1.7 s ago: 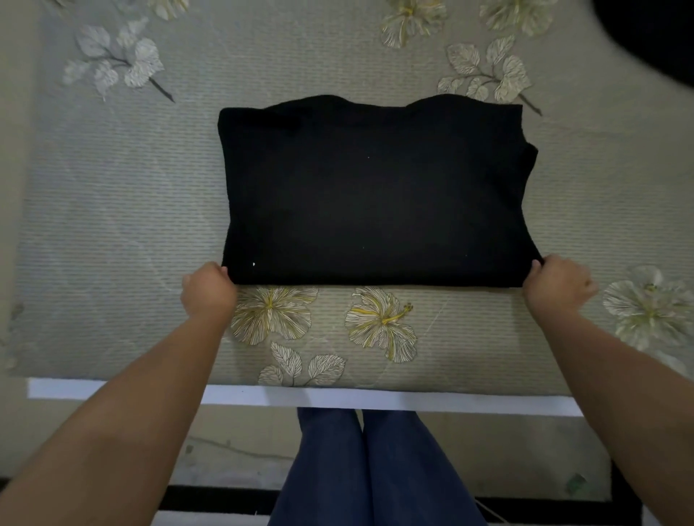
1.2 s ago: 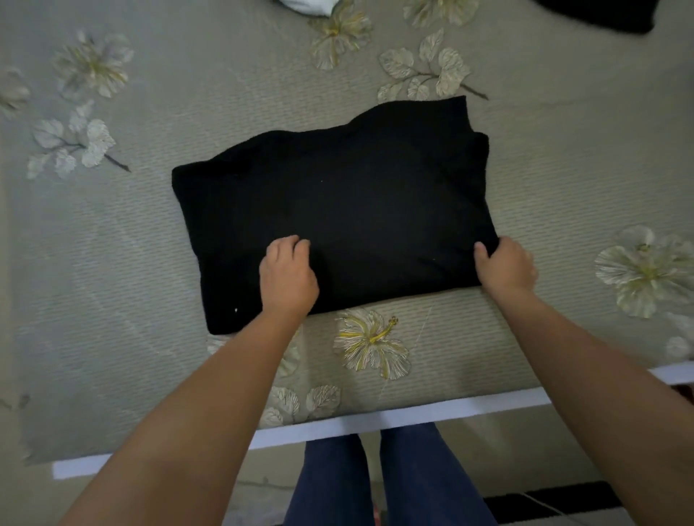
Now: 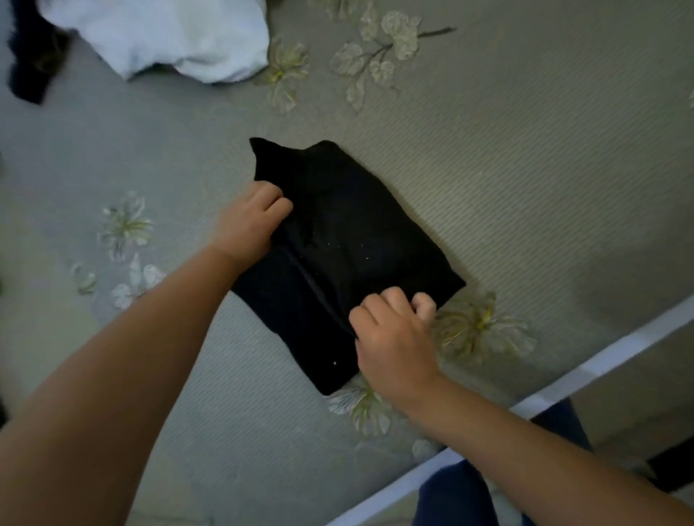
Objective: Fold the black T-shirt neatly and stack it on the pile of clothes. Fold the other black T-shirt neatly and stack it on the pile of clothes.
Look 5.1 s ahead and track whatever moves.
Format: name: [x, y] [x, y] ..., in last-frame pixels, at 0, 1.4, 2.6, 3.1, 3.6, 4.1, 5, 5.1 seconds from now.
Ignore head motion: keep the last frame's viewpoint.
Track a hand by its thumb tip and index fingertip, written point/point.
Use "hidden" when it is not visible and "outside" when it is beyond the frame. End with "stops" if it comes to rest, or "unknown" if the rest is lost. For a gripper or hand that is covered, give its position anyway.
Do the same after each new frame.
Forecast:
plain black T-shirt: [342, 260] [384, 239] outside outside stops
left hand: [273, 215]/[281, 214] [314, 269]/[330, 242] outside outside [451, 50]/[409, 41] [451, 37]/[406, 51] [449, 54]/[407, 46] [446, 57]/[411, 45]
right hand: [376, 333]/[362, 338] [457, 312]/[443, 271] outside outside outside outside [568, 86]/[553, 81] [568, 83]/[552, 80]

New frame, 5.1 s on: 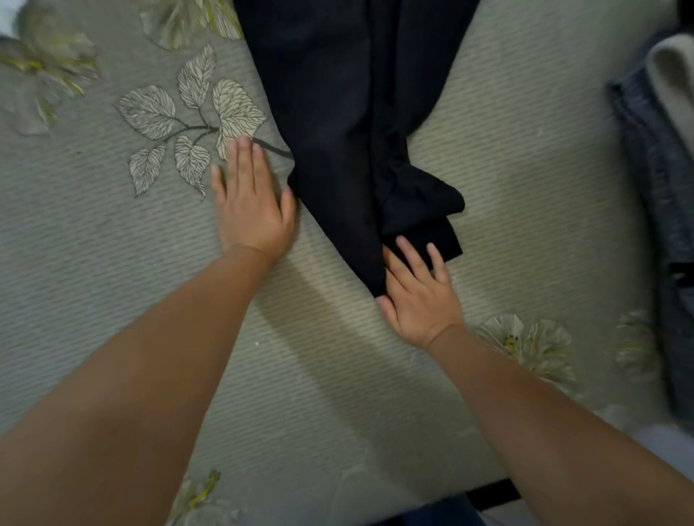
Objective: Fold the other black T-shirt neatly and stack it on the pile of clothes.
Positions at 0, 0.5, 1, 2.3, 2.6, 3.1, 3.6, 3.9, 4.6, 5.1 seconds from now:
black T-shirt with printed logo: [352, 98] [363, 135] [436, 324] [398, 382] [379, 403] [440, 304] [457, 273] [472, 285] [462, 276] [536, 350]
left hand: [282, 182]/[246, 140] [291, 343]/[266, 300] [413, 388]/[424, 358] outside/[324, 503] outside [293, 425]/[279, 390] [384, 323]/[400, 273] [389, 293]/[383, 276] [406, 298]/[384, 286] [408, 279]/[457, 318]
right hand: [380, 290]/[382, 263] [395, 327]/[392, 309] [550, 503]/outside [320, 461]/[307, 396] outside/[307, 477] [595, 350]/[577, 359] [566, 360]/[564, 335] [607, 410]/[578, 393] [517, 331]/[521, 295] outside/[676, 255]

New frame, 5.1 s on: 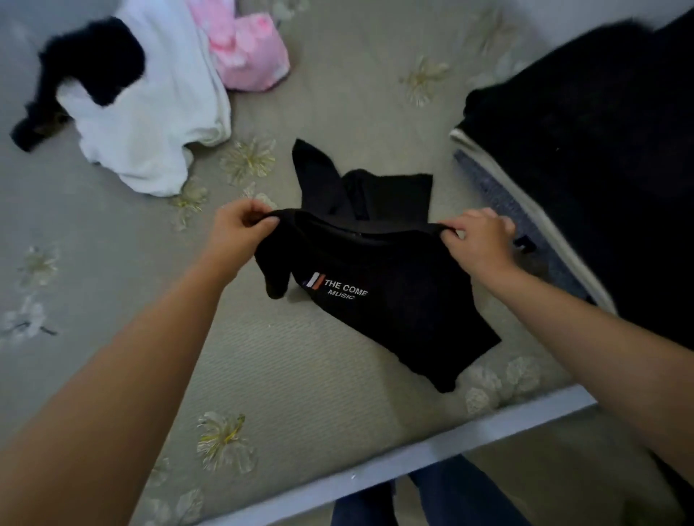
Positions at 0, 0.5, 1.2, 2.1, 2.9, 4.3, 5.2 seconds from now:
black T-shirt with printed logo: [374, 271] outside hidden hidden [216, 368] [264, 342] [265, 349]

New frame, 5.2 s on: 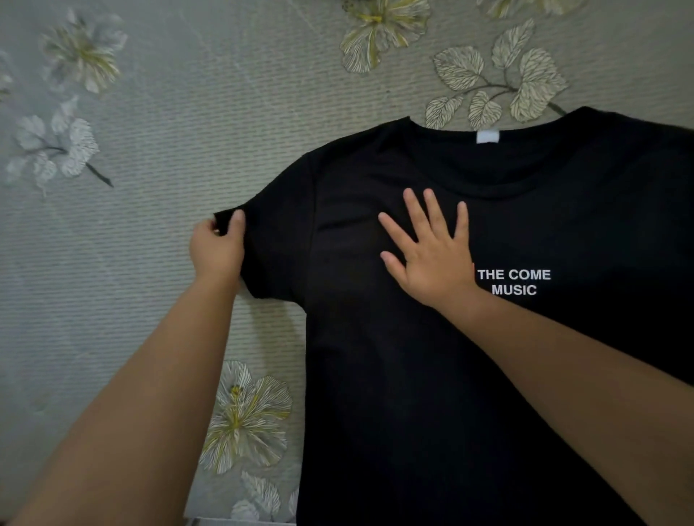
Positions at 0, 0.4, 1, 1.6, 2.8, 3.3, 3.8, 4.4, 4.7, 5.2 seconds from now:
black T-shirt with printed logo: [483, 336] [487, 334] [492, 340] [491, 340] [512, 344] [568, 345] [565, 332] [536, 353] [517, 382] [503, 409]
left hand: [236, 211]/[228, 219] [274, 220]/[268, 205] [382, 300]/[368, 255] [409, 219]/[399, 181] [528, 208]/[515, 174] [674, 143]/[647, 133] [663, 191]/[664, 134] [618, 304]/[637, 257] [584, 375]/[595, 321] [433, 515]/[444, 455]
right hand: [382, 252]/[381, 210] [387, 245]/[383, 207] outside outside [597, 319]/[610, 290] outside/[687, 302] [668, 349]/outside outside [665, 457]/[669, 447] outside

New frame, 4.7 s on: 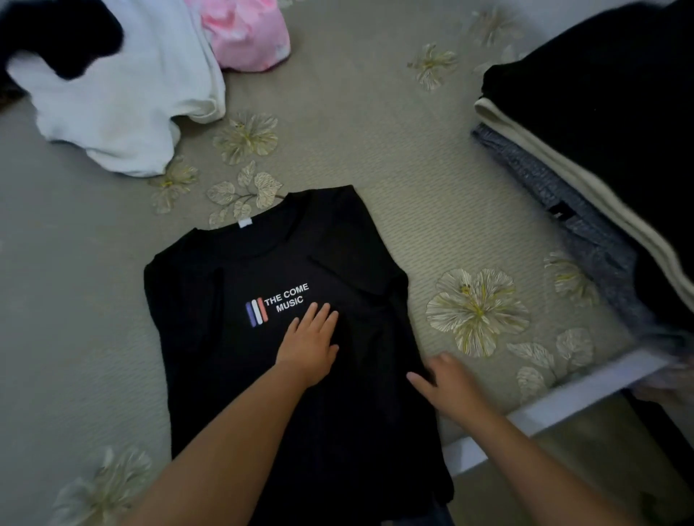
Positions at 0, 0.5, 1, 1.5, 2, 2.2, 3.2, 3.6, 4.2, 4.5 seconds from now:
black T-shirt with printed logo: [298, 363] [291, 386] [287, 381] [267, 409] [261, 391] [262, 369] [280, 285] [279, 280] [276, 277] [269, 278]
left hand: [335, 340]/[333, 304] [278, 505]/[276, 448] outside/[238, 496] outside/[274, 519] outside/[199, 519] [131, 479]/[149, 457] [145, 246]/[140, 230] [168, 241]/[156, 222] [200, 348]/[173, 333] [166, 406]/[169, 406]
right hand: [407, 373]/[423, 368] [429, 505]/[432, 519] [425, 523]/[430, 521] [449, 445]/[451, 445] [415, 381]/[413, 362] [418, 315]/[419, 318] [363, 176]/[372, 174] [359, 182]/[363, 167] [382, 271]/[397, 252] [400, 306]/[402, 313]

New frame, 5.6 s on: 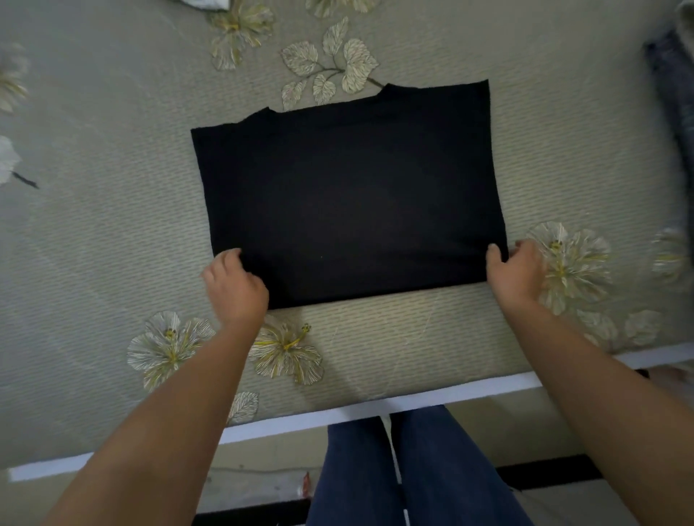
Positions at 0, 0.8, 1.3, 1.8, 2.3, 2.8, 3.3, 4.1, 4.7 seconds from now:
black T-shirt with printed logo: [352, 197] [383, 208] [349, 212] [294, 213] [299, 200] [291, 196] [337, 194] outside outside
left hand: [242, 275]/[232, 252] [449, 134]/[500, 111] [397, 106]/[415, 99] [205, 177]/[233, 160] [223, 202]/[254, 188] [214, 176]/[239, 153] [267, 141]/[297, 103] unknown
right hand: [494, 245]/[517, 244] [479, 248]/[494, 253] [460, 239]/[460, 241] [244, 305]/[233, 308] [242, 285]/[267, 257] [263, 282]/[270, 248] [402, 243]/[424, 196] unknown

